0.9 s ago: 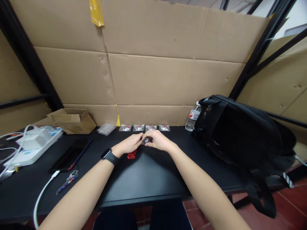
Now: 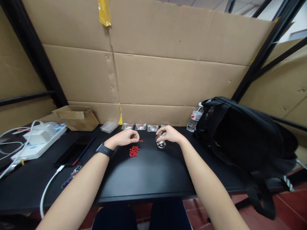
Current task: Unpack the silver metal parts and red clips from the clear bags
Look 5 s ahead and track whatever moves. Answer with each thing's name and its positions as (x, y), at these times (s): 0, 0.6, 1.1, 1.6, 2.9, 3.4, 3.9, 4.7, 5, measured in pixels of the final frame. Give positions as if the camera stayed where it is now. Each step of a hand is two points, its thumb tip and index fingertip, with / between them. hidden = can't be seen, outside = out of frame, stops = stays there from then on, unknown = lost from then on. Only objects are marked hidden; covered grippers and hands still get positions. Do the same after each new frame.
clear plastic bag: (128, 126) (128, 126) (128, 126) (129, 127) (141, 131) (144, 134) (145, 139) (146, 141) (149, 142)
silver metal disc: (160, 139) (161, 144) (161, 144) (161, 144) (160, 146) hidden hidden hidden hidden
red clip: (141, 141) (136, 148) hidden hidden hidden hidden hidden hidden hidden
left hand: (140, 141)/(138, 142) (135, 148)/(134, 148) (115, 125)/(114, 120) (132, 132)/(129, 124) (140, 129)/(142, 129) (144, 132)/(145, 132) (144, 131)/(144, 132) (146, 134)/(148, 136) (145, 135)/(145, 135)
right hand: (157, 141)/(156, 135) (159, 144)/(159, 141) (159, 142)/(159, 141) (158, 143)/(158, 141) (150, 138)/(147, 129) (150, 140)/(144, 129) (152, 144)/(149, 142) (150, 137)/(149, 136) (151, 135)/(150, 136)

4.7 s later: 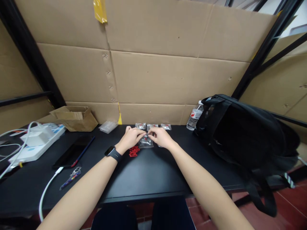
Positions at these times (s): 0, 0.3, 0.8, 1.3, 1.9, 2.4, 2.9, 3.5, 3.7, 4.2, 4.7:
clear plastic bag: (146, 141) (148, 141) (144, 139) (144, 141) (144, 138) (147, 135) stops
left hand: (146, 133)/(147, 136) (145, 135)/(145, 135) (144, 133)/(144, 134) (144, 134)/(146, 135) (144, 133)/(145, 133) (145, 135)/(146, 129) (143, 134)/(144, 135) (144, 136)/(144, 136) (143, 133)/(144, 133) (143, 135)/(143, 136) (144, 131)/(145, 130)
right hand: (149, 136)/(148, 136) (150, 135)/(150, 135) (151, 136)/(151, 137) (152, 138)/(151, 139) (151, 137)/(151, 138) (151, 133)/(151, 134) (151, 134)/(150, 133) (151, 133)/(150, 134) (151, 134)/(149, 133) (152, 132)/(150, 133) (151, 131)/(150, 128)

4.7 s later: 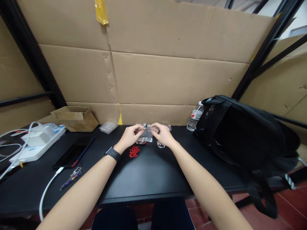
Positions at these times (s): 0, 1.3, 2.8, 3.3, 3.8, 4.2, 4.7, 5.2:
clear plastic bag: (147, 134) (132, 120) (101, 125) (98, 118) (101, 124) stops
silver metal disc: (141, 141) (141, 141) (141, 141) (141, 141) (141, 140) (143, 135) (146, 129) (144, 132)
left hand: (144, 131)/(145, 131) (128, 127)/(129, 127) (113, 120)/(115, 117) (102, 122)/(103, 119) (126, 127)/(128, 125) (131, 131)/(134, 132) (146, 132)/(147, 132) (140, 137)/(142, 137)
right hand: (152, 132)/(150, 129) (150, 133)/(150, 131) (151, 134)/(151, 133) (151, 134)/(150, 133) (140, 146)/(140, 136) (141, 139)/(143, 134) (144, 133)/(148, 127) (148, 143)/(146, 134)

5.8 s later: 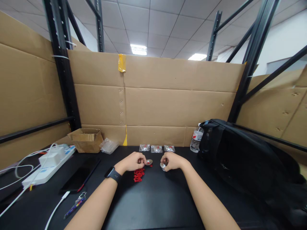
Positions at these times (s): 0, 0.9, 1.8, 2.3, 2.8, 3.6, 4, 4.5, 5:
clear plastic bag: (156, 149) (156, 149) (156, 149) (156, 149) (156, 149) (155, 154) (154, 148) (151, 146) (150, 149)
silver metal disc: (149, 162) (151, 164) (162, 158) (163, 164) stops
red clip: (151, 166) (149, 168) (144, 167) (140, 168) hidden hidden hidden hidden hidden
silver metal disc: hidden hidden hidden hidden hidden hidden (157, 144) (154, 143) (148, 149)
left hand: (143, 166)/(146, 165) (148, 166)/(148, 167) (141, 165)/(143, 165) (140, 164)/(140, 165) (142, 157)/(142, 160) (151, 162)/(154, 157) (147, 153)/(148, 153) (143, 147)/(147, 145) (149, 150)/(148, 149)
right hand: (166, 171)/(161, 164) (150, 171)/(150, 166) (161, 163)/(158, 157) (165, 170)/(161, 163) (160, 154)/(158, 151) (160, 154)/(157, 153) (159, 146)/(160, 147) (157, 147)/(160, 147) (153, 151)/(154, 152)

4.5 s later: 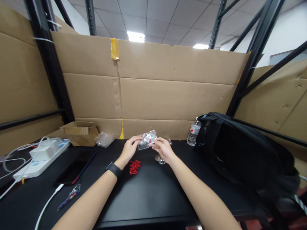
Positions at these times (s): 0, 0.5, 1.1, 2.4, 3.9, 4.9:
clear plastic bag: (147, 139) (146, 142) (157, 135) (100, 137) (105, 139) (105, 139)
silver metal disc: (150, 137) (145, 143) (141, 153) (141, 153) (147, 148) (160, 158)
left hand: (139, 140)/(143, 139) (145, 144)/(144, 143) (140, 147)/(138, 146) (107, 137)/(106, 134) (145, 151)/(146, 150) (142, 158)/(143, 159)
right hand: (154, 140)/(156, 141) (149, 144)/(150, 145) (158, 139)/(161, 138) (152, 149)/(151, 145) (146, 152)/(146, 145) (161, 162)/(159, 157)

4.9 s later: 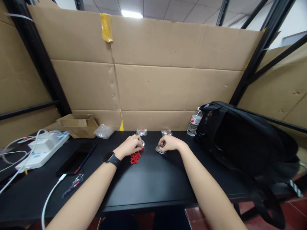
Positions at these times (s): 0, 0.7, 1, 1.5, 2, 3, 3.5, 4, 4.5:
silver metal disc: (142, 144) (142, 144) (141, 143) (139, 144) (138, 144) (148, 138) (161, 148) stops
red clip: hidden hidden hidden hidden hidden (145, 137) (137, 152) (138, 153) hidden
left hand: (142, 148)/(143, 149) (136, 154)/(137, 153) (141, 147)/(141, 148) (140, 143)/(139, 147) (138, 143)/(140, 145) (147, 138)/(148, 136) (135, 156)/(138, 150) (138, 140)/(140, 137) (138, 140)/(139, 133)
right hand: (161, 152)/(159, 147) (161, 151)/(158, 148) (159, 153)/(157, 148) (163, 151)/(159, 145) (163, 155)/(159, 146) (147, 144)/(146, 137) (164, 151)/(162, 144) (162, 155)/(160, 147) (162, 155)/(158, 147)

